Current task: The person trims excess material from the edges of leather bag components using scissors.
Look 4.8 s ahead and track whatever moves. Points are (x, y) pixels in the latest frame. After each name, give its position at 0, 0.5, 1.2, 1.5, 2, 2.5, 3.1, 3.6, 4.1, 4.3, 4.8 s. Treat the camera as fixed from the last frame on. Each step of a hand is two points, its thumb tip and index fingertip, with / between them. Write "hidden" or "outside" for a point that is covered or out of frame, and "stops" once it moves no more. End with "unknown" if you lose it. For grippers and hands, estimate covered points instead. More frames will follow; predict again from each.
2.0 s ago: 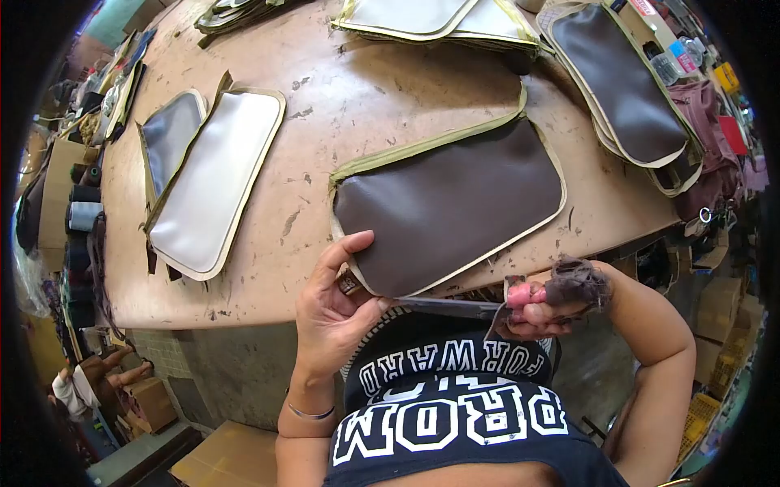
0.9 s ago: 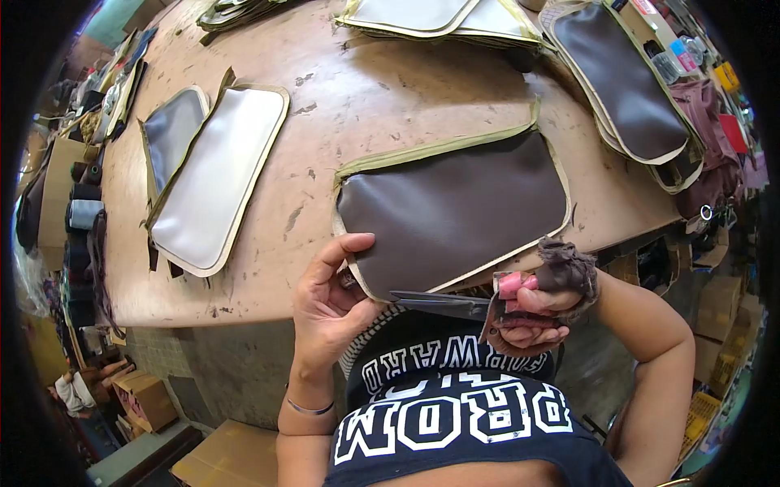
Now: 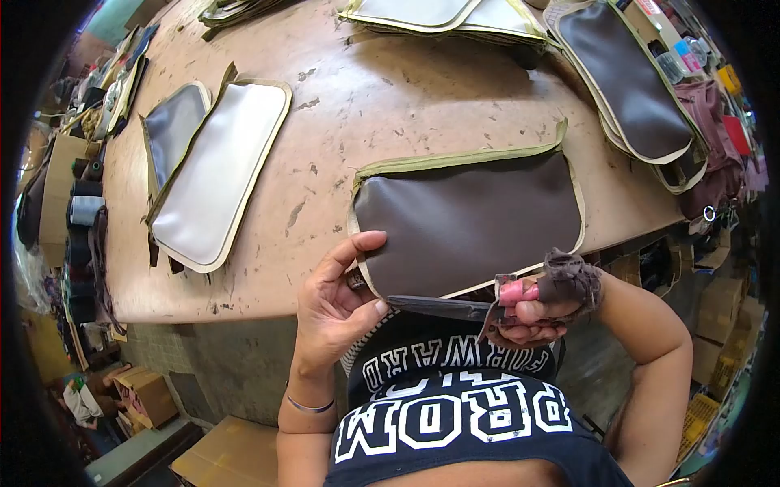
scissors with pink cloth-wrapped handles: (494, 309) (488, 321) (486, 335) (484, 338) (522, 349) (528, 346) (513, 313) (502, 321) (488, 319) (483, 319) (491, 328)
dark brown leather bag panel: (467, 222) (469, 221) (460, 209) (461, 208) (469, 212) (349, 159) (406, 189) (395, 200) (395, 198) (392, 198) (398, 203)
left hand: (389, 304)/(374, 232) (398, 303)/(387, 237) (403, 304)/(380, 240) (404, 304)/(382, 244) (375, 305)/(396, 263) (289, 256)/(265, 227) (411, 319)/(402, 291) (388, 322)/(372, 300) (389, 320)/(376, 294) (386, 320)/(375, 292) (401, 323)/(385, 290)
right hand: (511, 312)/(534, 334) (500, 332)/(523, 348) (495, 351)/(514, 361) (491, 353)/(509, 364) (533, 379)/(543, 361) (538, 386)/(542, 360) (535, 347)/(534, 342) (525, 346)/(541, 336) (507, 319)/(528, 337) (496, 333)/(505, 337) (503, 353)/(509, 338)

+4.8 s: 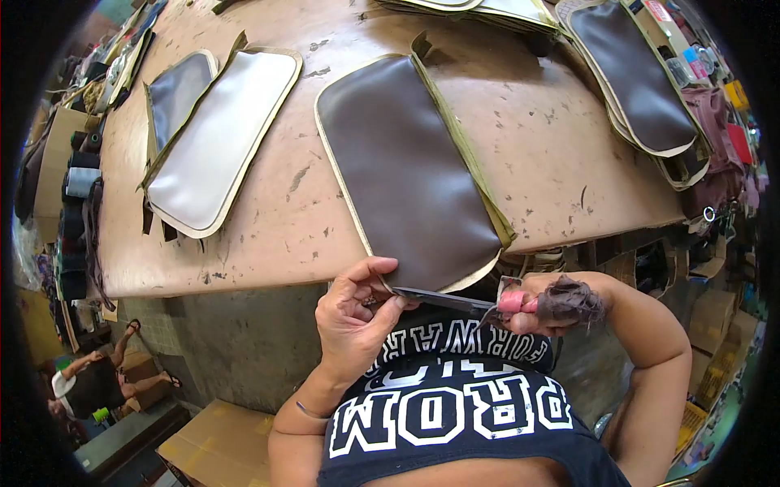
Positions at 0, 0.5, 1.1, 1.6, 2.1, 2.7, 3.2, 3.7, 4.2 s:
scissors with pink cloth-wrapped handles: (495, 307) (506, 319) (535, 333) (615, 258) (629, 218) (532, 305) (399, 157) (706, 57) (513, 132)
dark brown leather bag panel: (406, 170) (416, 175) (423, 177) (427, 208) (456, 195) (466, 184) (490, 227) (651, 86) (640, 77)
cream leather bag panel: (223, 139) (223, 139) (223, 139) (223, 139) (223, 139) (223, 139) (223, 139) (223, 139) (227, 121)
left hand: (403, 296)/(388, 260) (421, 298)/(399, 254) (437, 299)/(429, 268) (485, 327)/(497, 304) (378, 275)/(359, 241) (398, 272)/(382, 235) (410, 323)/(432, 314) (223, 150)/(218, 110) (175, 111)/(166, 109)
right hand: (507, 332)/(512, 319) (513, 338)/(536, 344) (534, 372)/(541, 341) (533, 280)/(561, 282) (626, 200)/(604, 193) (536, 332)/(526, 288) (439, 169)/(411, 118) unknown

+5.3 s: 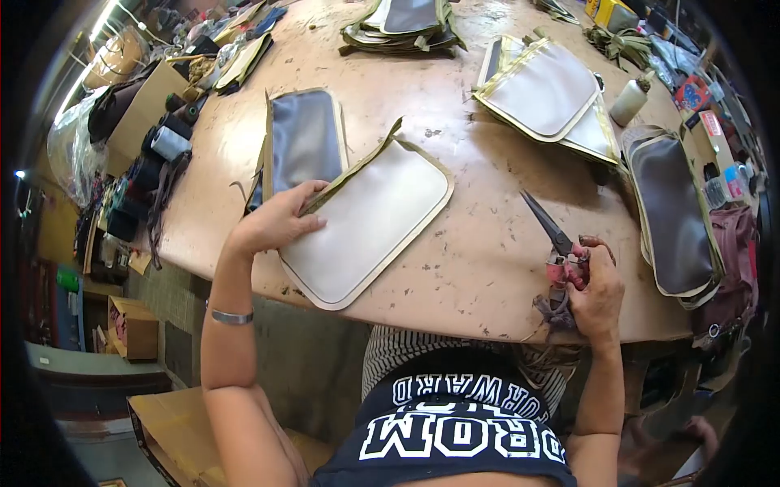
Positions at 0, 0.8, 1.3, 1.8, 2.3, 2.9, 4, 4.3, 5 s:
scissors with pink cloth-wrapped handles: (564, 252) (563, 251) (565, 253) (565, 253) (564, 252) (563, 304) (535, 377) (536, 377) (535, 365)
cream leather bag panel: (366, 222) (374, 227) (374, 227) (374, 227) (377, 236) (442, 267) (423, 310) stops
left hand: (325, 218)/(329, 189) (465, 454)/(471, 441) (464, 453)/(477, 437) (469, 470)/(463, 468) (343, 224)/(336, 184) (416, 302)/(419, 269) (456, 364)/(468, 337) (468, 367)/(480, 342) (472, 358)/(483, 339)
right hand: (568, 275)/(581, 253) (571, 273)/(585, 254) (566, 276)/(581, 253) (567, 276)/(580, 251) (570, 277)/(582, 251) (543, 326)/(565, 302) (512, 412)/(513, 386) (510, 418)/(519, 378) (515, 388)/(519, 375)

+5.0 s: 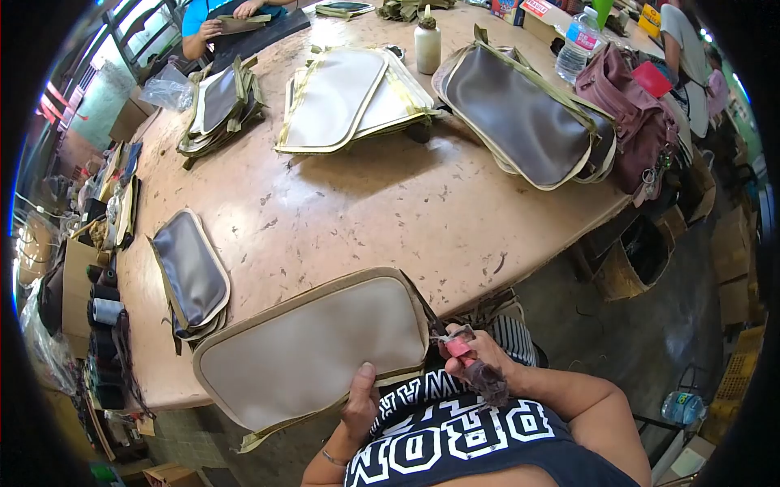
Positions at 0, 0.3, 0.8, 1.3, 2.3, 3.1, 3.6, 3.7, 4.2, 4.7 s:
scissors with pink cloth-wrapped handles: (447, 338) (448, 339) (454, 339) (460, 341) (475, 349) (471, 350) (464, 346) (465, 346) (458, 339) (453, 332)
cream leather bag panel: (313, 351) (317, 357) (319, 359) (314, 362) (319, 347) (338, 343) (351, 346) (353, 346) (365, 349) (372, 348)
left hand: (367, 365)/(375, 344) (369, 369)/(378, 349) (371, 379)/(381, 362) (364, 384)/(375, 370) (358, 389)/(352, 368) (368, 393)/(370, 371) (385, 392)/(384, 383) (386, 390)/(385, 384) (397, 396)/(396, 382) (402, 401)/(405, 377)
right hand: (438, 369)/(439, 355) (435, 370)/(442, 352) (442, 373)/(450, 354) (451, 372)/(462, 350) (480, 374)/(486, 351) (472, 376)/(479, 351) (465, 378)/(477, 356) (463, 376)/(475, 357) (460, 372)/(469, 359) (451, 367)/(461, 350)

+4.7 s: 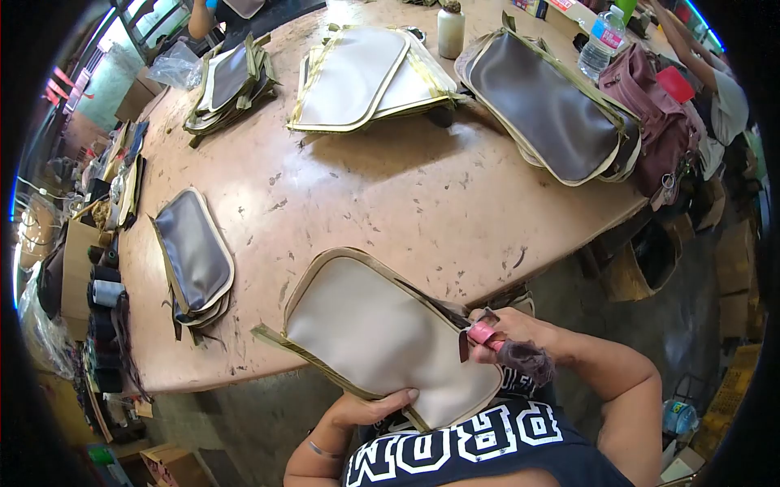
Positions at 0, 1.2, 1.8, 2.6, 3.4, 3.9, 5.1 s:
scissors with pink cloth-wrapped handles: (469, 328) (468, 321) (474, 309) (482, 306) (500, 304) (509, 301) (526, 263)
cream leather bag panel: (381, 340) (386, 328) (394, 328) (386, 325) (378, 335) (378, 340) (334, 308)
left hand: (411, 396)/(416, 372) (384, 360)/(371, 333) (394, 364)/(384, 332) (376, 367)/(375, 333) (364, 366)/(365, 347) (365, 363)/(366, 335) (310, 342)/(315, 319)
right hand: (466, 364)/(476, 346) (457, 350)/(475, 347) (459, 341)/(472, 334) (472, 341)/(477, 328) (498, 338)/(504, 314) (521, 332)/(520, 314) (536, 283)/(548, 269)

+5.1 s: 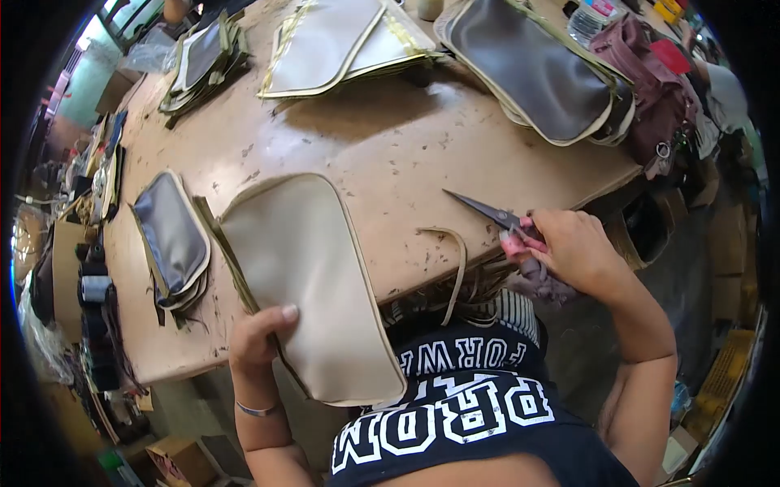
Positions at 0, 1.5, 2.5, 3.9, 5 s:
scissors with pink cloth-wrapped handles: (512, 226) (446, 321) (399, 329) (403, 332) (423, 339)
cream leather bag panel: (307, 280) (306, 244) (307, 244) (307, 246) (330, 237)
left hand: (284, 317)/(287, 292) (313, 334)/(288, 298) (309, 337)/(297, 302) (306, 337)/(294, 298) (350, 334)/(322, 294)
right hand: (524, 249)/(537, 234) (452, 356)/(459, 332) (411, 342)/(440, 343) (410, 342)/(450, 342) (434, 346)/(456, 360)

